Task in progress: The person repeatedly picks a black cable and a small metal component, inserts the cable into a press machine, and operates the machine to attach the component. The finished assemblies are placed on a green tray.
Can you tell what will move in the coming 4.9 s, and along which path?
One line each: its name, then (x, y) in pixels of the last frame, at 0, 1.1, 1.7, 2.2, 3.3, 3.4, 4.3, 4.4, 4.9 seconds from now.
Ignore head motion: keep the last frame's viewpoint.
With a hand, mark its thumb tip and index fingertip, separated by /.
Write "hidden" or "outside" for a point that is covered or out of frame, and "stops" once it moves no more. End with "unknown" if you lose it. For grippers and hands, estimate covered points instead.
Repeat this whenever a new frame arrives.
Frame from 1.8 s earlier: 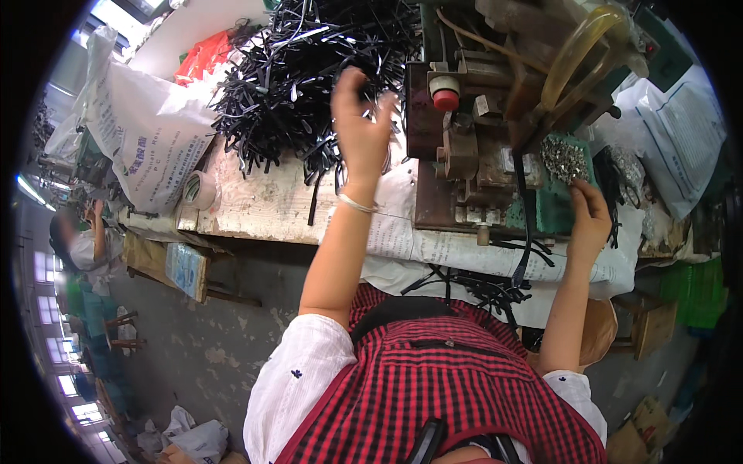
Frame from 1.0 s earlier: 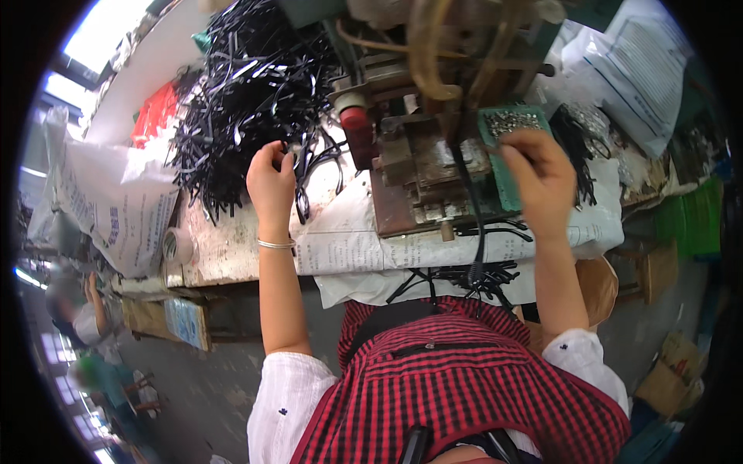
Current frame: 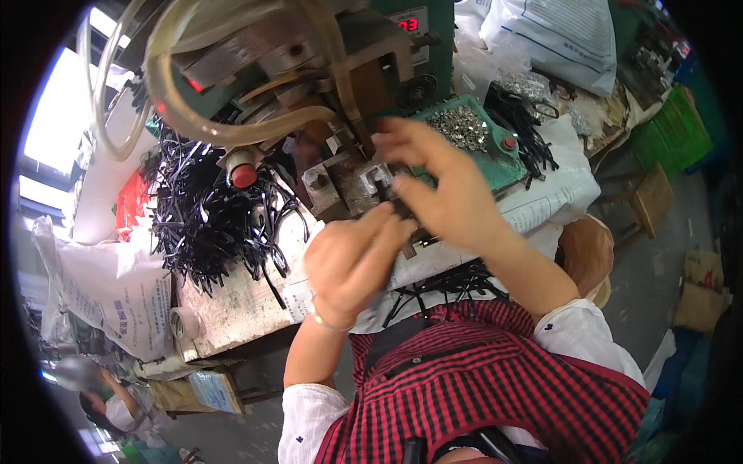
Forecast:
black plastic strip: (392, 209) (408, 224) (408, 224) (408, 224) hidden hidden hidden hidden hidden
black plastic strip: hidden hidden (270, 230) (258, 224) (415, 238) (410, 225) stops
left hand: (403, 227)/(398, 222) (273, 290)/(266, 293) (276, 229)/(264, 222) (257, 216)/(256, 212) (413, 233)/(416, 219) (384, 249)/(381, 243) (278, 232)/(274, 233) (269, 241)/(266, 235) (243, 228)/(252, 220)
right hand: (403, 178)/(394, 119) (479, 163)/(478, 159) (493, 160)/(493, 154) (390, 161)/(398, 137) (479, 164)/(483, 159) (480, 163)/(485, 160) (485, 162)/(483, 153) (484, 161)/(479, 152) (392, 158)/(400, 135)

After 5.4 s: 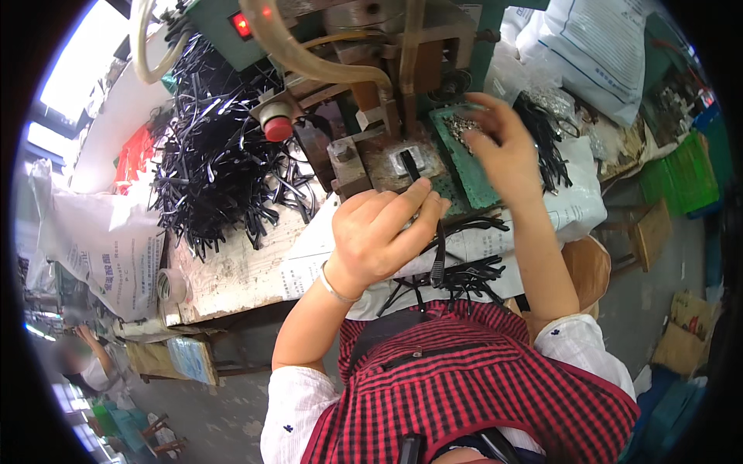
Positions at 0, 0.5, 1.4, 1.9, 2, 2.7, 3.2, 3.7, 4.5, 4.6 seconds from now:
black plastic strip: hidden hidden hidden (268, 200) (276, 200) (439, 222) (443, 219) (443, 212) stops
left hand: (436, 205)/(431, 200) (419, 218)/(431, 203) (287, 170)/(276, 173) (268, 192)/(262, 185) (267, 190)/(270, 188) (438, 210)/(438, 205) (437, 219)/(439, 206) (267, 181)/(261, 184) (264, 178)/(264, 176) (266, 176)/(266, 175)
right hand: (466, 136)/(470, 98) (474, 159)/(482, 151) (476, 141)/(472, 132) (431, 142)/(436, 129) (421, 142)/(433, 119) (488, 153)/(478, 140) (494, 169)/(498, 165) (490, 157)/(485, 146) (498, 164)/(492, 156) (490, 157)/(483, 148)

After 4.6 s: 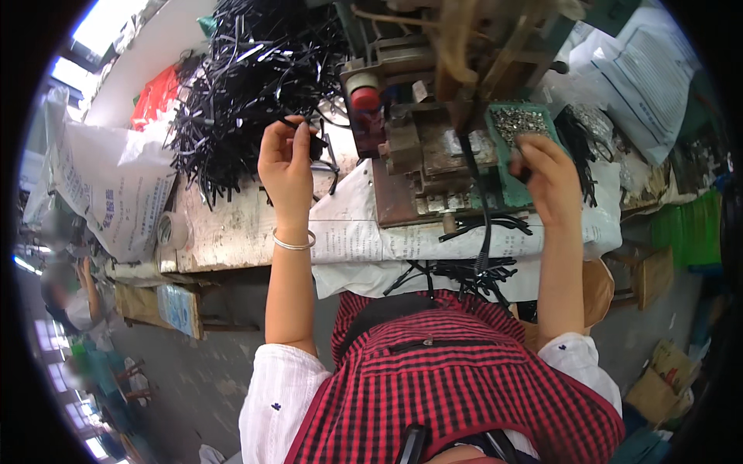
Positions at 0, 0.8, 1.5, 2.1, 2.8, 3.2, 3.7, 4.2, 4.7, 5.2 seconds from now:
black plastic strip: (298, 129) (288, 79) (479, 205) (482, 199) (482, 199) (482, 199) hidden hidden hidden hidden
black plastic strip: hidden hidden hidden hidden (309, 176) (318, 152) (297, 128) (480, 208) (482, 200) (482, 200)
small metal component: (514, 142) (465, 123) hidden hidden hidden hidden hidden hidden hidden hidden
left hand: (300, 129)/(300, 128) (341, 87)/(335, 77) (471, 183)/(478, 180) (291, 186)/(293, 186) (301, 164)/(301, 161) (326, 148)/(324, 147) (370, 116)/(361, 105) (482, 200)/(479, 195) (376, 193)/(378, 182) (331, 168)/(326, 165)
right hand: (531, 159)/(526, 149) (459, 142)/(476, 92) (530, 167)/(532, 159) (536, 157)/(536, 150) (544, 177)/(544, 170) (479, 126)/(485, 113) (466, 147)/(479, 102) (549, 157)/(546, 145) (532, 169)/(536, 167) (531, 157)/(529, 150)

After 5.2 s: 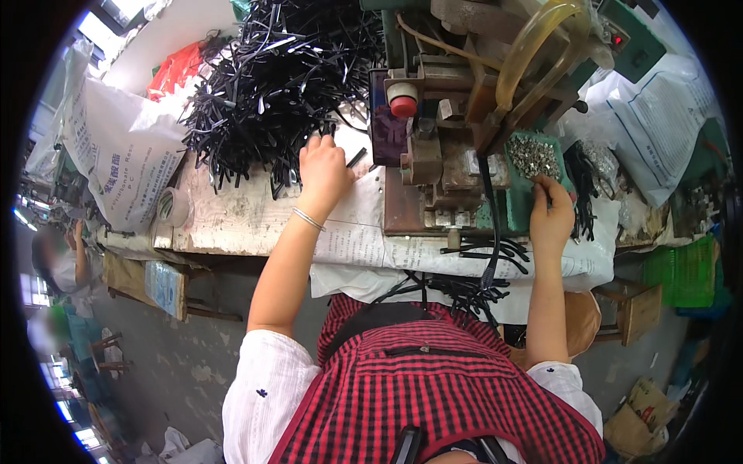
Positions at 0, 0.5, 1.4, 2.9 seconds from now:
black plastic strip: hidden (324, 158) (337, 154) (498, 216)
left hand: (343, 169)/(338, 166) (321, 138)/(324, 141) (339, 138)/(340, 129) (295, 142)/(293, 136)
right hand: (540, 187)/(538, 180) (543, 199)/(544, 188) (526, 177)/(520, 152) (540, 180)/(539, 169)

